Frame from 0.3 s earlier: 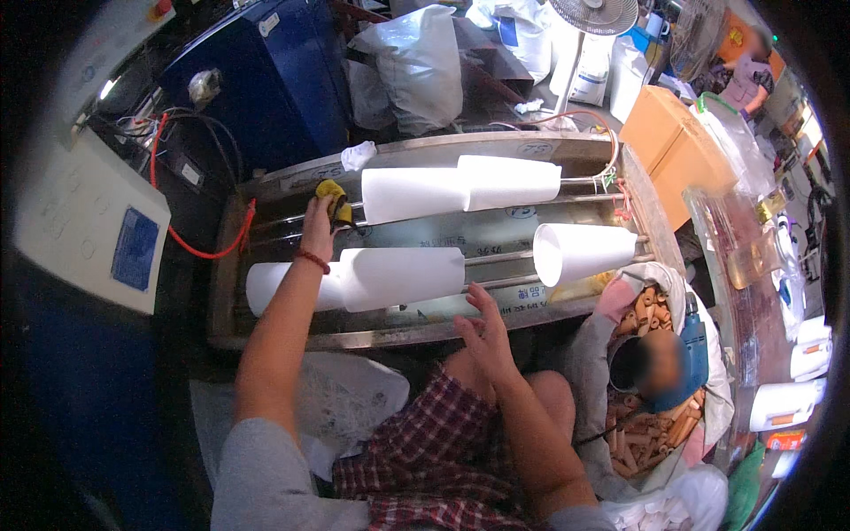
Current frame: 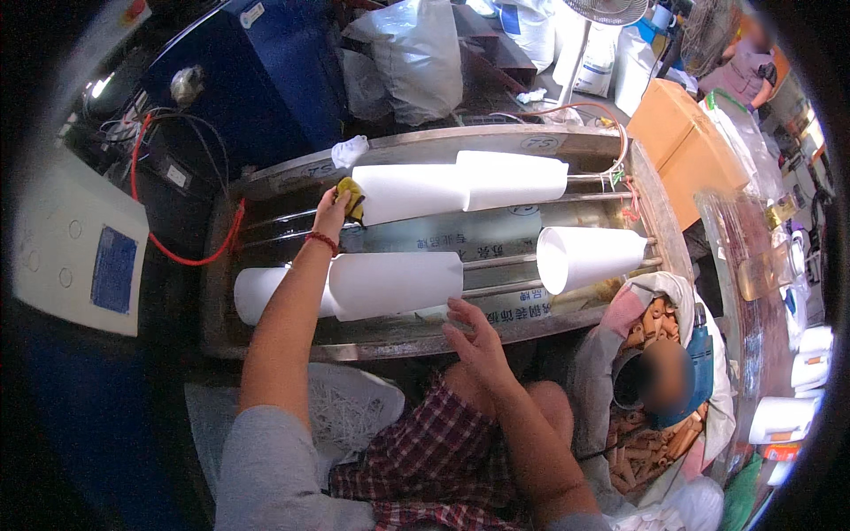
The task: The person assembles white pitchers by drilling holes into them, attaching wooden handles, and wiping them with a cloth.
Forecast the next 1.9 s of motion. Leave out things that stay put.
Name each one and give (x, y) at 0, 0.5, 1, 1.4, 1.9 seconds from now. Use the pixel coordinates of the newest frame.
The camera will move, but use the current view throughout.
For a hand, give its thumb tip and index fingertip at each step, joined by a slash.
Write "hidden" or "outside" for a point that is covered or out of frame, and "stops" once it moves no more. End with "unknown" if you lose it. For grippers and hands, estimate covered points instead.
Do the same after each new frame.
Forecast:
yellow cloth: (351, 199) (359, 202) (362, 213) (354, 206) (360, 211)
left hand: (345, 191)/(346, 187) (363, 197)/(362, 192) (367, 218)/(368, 209) (359, 207)/(357, 202) (368, 210)/(366, 204)
right hand: (446, 329)/(453, 300) (421, 241)/(421, 215) (398, 212)/(395, 170) unknown

